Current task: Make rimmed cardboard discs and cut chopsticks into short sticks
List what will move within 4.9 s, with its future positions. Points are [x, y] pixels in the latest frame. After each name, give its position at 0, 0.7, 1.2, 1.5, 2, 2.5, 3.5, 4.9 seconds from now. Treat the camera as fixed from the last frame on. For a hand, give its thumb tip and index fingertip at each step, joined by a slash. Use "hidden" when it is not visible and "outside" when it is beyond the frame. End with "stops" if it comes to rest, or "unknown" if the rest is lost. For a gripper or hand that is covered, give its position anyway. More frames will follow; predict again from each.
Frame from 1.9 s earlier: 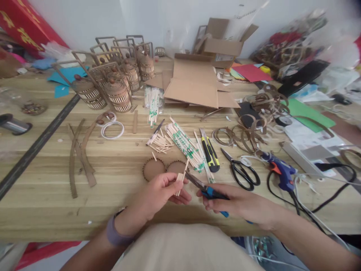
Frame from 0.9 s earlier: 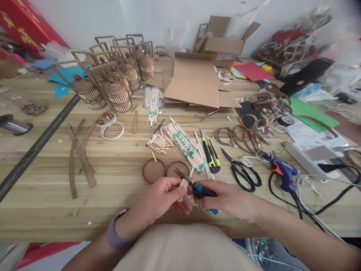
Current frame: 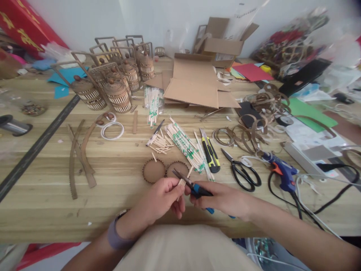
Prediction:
blue-handled needle-nose pliers: [196, 188] [195, 185] [195, 187] [196, 187] [201, 173] [187, 172] [188, 169] [200, 163]
bunch of short wooden sticks: [180, 184] [180, 179] [181, 180] [181, 180] [179, 180] [179, 179] [179, 176] [165, 143]
left hand: [193, 183]/[189, 196] [189, 177]/[187, 191] [190, 178]/[188, 192] [190, 177]/[187, 193] [181, 179]/[180, 193] [173, 181]/[175, 182] [190, 175]/[189, 182] [172, 155]/[175, 150]
right hand: [197, 204]/[190, 200] [192, 200]/[189, 195] [195, 203]/[192, 197] [187, 199]/[192, 197] [200, 176]/[193, 171] [192, 176]/[187, 173] [186, 176]/[183, 168] [198, 165]/[200, 163]

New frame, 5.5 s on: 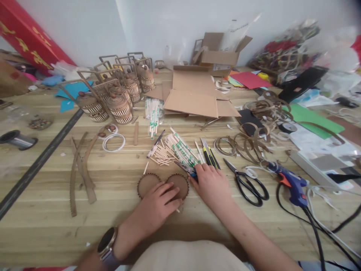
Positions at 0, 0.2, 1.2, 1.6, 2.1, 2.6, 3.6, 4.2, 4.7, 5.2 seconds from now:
blue-handled needle-nose pliers: [193, 174] [194, 175] [207, 206] [206, 209] [203, 207] [202, 213] [243, 200] [243, 190] [196, 208] [222, 192]
black and clear pen: [157, 142] [157, 142] [157, 141] [158, 142] [130, 151] stops
clear and green chopstick wrapper: hidden hidden [185, 182] [184, 182] [180, 181] [179, 191] [204, 191] [242, 160] [243, 163] [243, 163]
wooden chopstick: hidden hidden hidden hidden hidden [170, 179] [137, 168] [169, 187] [163, 170] [172, 170]
wooden chopstick: hidden hidden hidden hidden hidden hidden [130, 165] [178, 192] [179, 185] [200, 195]
rimmed cardboard disc: [177, 187] [182, 191] stops
left hand: [176, 207]/[181, 203] [179, 209]/[186, 206] [155, 154]/[154, 160] [150, 151]/[148, 154] [132, 161]/[130, 161] [168, 158]/[171, 169] [104, 151]/[109, 154] [153, 156]/[157, 164] [172, 161]/[174, 169] [179, 170]/[181, 178]
right hand: [193, 176]/[197, 174] [196, 176]/[197, 173] [197, 211]/[201, 216] [196, 212]/[199, 216] [192, 208]/[196, 214] [192, 213]/[197, 222] [227, 198]/[230, 203] [229, 188]/[231, 185] [195, 212]/[195, 214] [213, 190]/[215, 195]

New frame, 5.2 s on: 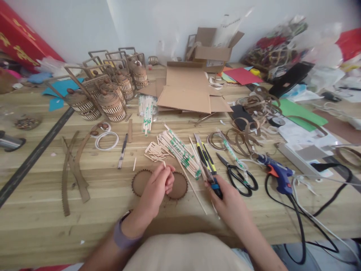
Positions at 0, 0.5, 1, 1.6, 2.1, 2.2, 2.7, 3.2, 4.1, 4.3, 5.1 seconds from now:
blue-handled needle-nose pliers: [214, 184] [205, 174] [198, 183] [198, 188] [202, 199] [201, 198] [195, 197] stops
wooden chopstick: [165, 165] [200, 155] [171, 157] [173, 155] [185, 161] [185, 162] [193, 170] stops
bunch of short wooden sticks: hidden [185, 183] [173, 173] [174, 178] [176, 186] [176, 187] [181, 195] stops
left hand: [172, 164]/[174, 173] [194, 187]/[199, 192] [184, 172]/[184, 177] [184, 179]/[182, 188] [187, 190]/[183, 197] [187, 191]/[184, 198] [192, 197]/[190, 205] [192, 197]/[190, 206] [194, 198]/[188, 206] [193, 195]/[190, 207] [192, 195]/[189, 205]
right hand: [206, 183]/[208, 188] [190, 174]/[192, 179] [182, 187]/[184, 173] [186, 192]/[189, 186] [200, 211]/[197, 210] [197, 211]/[195, 210] [192, 212]/[191, 211] [194, 212]/[190, 211] [196, 213]/[193, 212] [195, 216]/[190, 213] [195, 211]/[192, 208]

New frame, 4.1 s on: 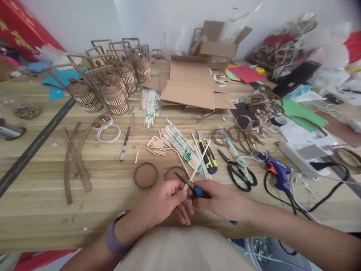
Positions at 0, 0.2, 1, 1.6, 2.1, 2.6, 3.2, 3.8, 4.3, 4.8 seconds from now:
blue-handled needle-nose pliers: [199, 192] [198, 191] [197, 190] [195, 174] [191, 172] [185, 168] [195, 166] [190, 173] [189, 172] [183, 173]
wooden chopstick: [198, 163] [198, 165] [198, 164] [202, 155] [208, 162] [206, 161] [206, 157] [200, 159] [190, 156] [176, 151]
bunch of short wooden sticks: [185, 188] [185, 187] [184, 187] [176, 177] hidden hidden [173, 171] [174, 179] stops
left hand: [197, 190]/[190, 198] [196, 188]/[192, 199] [195, 187]/[190, 197] [176, 178]/[172, 193] [168, 182]/[176, 180] [165, 177]/[170, 180] [173, 171]/[170, 186] [184, 172]/[182, 183] [188, 177]/[182, 189] [186, 171]/[180, 173]
right hand: [197, 205]/[194, 204] [197, 207]/[192, 205] [196, 203]/[194, 200] [190, 176]/[187, 169] [185, 172]/[190, 172] [181, 167]/[185, 169] [186, 165]/[194, 170] [186, 179]/[177, 167] [183, 176]/[176, 165] [175, 180]/[176, 160]

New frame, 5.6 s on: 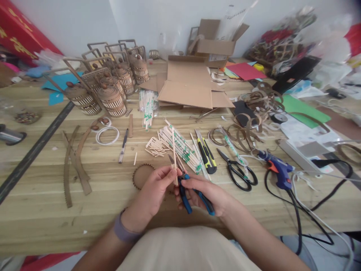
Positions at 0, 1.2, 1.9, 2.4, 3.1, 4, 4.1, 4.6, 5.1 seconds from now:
blue-handled needle-nose pliers: [186, 181] [192, 184] [192, 186] [192, 184] [192, 186] [190, 167] [189, 167] [187, 167] [184, 164]
wooden chopstick: [174, 153] [186, 161] [187, 163] [187, 162] [187, 164] [178, 169] [178, 170] [179, 169] [176, 168]
left hand: [182, 169]/[181, 176] [188, 181]/[187, 194] [187, 182]/[184, 194] [186, 178]/[182, 192] [186, 180]/[182, 193] [170, 174]/[172, 184] [169, 175]/[174, 180] [167, 175]/[173, 178] [164, 175]/[170, 178]
right hand: [181, 182]/[178, 184] [197, 201]/[188, 194] [196, 201]/[190, 198] [194, 201]/[186, 196] [197, 202]/[189, 196] [189, 170]/[184, 163] [186, 169]/[182, 163] [182, 166]/[185, 165] [180, 164]/[184, 165]

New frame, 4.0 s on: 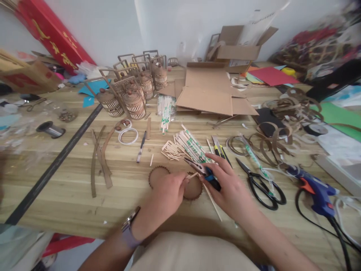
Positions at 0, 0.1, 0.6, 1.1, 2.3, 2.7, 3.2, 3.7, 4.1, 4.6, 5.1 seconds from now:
blue-handled needle-nose pliers: [208, 174] [206, 174] [203, 174] [199, 171] [204, 171] [203, 180] [199, 181] [196, 179] [196, 179] [222, 199] [210, 196]
wooden chopstick: [195, 175] [194, 176] [195, 175] [191, 174] [196, 176] [193, 186] [190, 193] [189, 166] [191, 166] [193, 176] [201, 181]
bunch of short wooden sticks: [188, 177] hidden hidden hidden [187, 178] [186, 184] [186, 183] [186, 182] [186, 184] [187, 186] [192, 193]
left hand: [185, 179]/[187, 189] [184, 180]/[189, 186] [182, 180]/[187, 183] [179, 179]/[184, 183] [186, 178]/[186, 188] [200, 179]/[194, 188] [202, 186]/[196, 195] [197, 174]/[192, 179] [198, 180]/[196, 181] [198, 186]/[195, 190] [204, 191]/[201, 201]
right hand: [206, 177]/[201, 169] [203, 176]/[198, 169] [199, 172]/[201, 172] [196, 170]/[200, 171] [195, 174]/[199, 175] [199, 185]/[196, 181] [196, 187]/[188, 172] [186, 188]/[189, 163] [186, 190]/[189, 166] [216, 209]/[212, 208] [205, 208]/[201, 208]

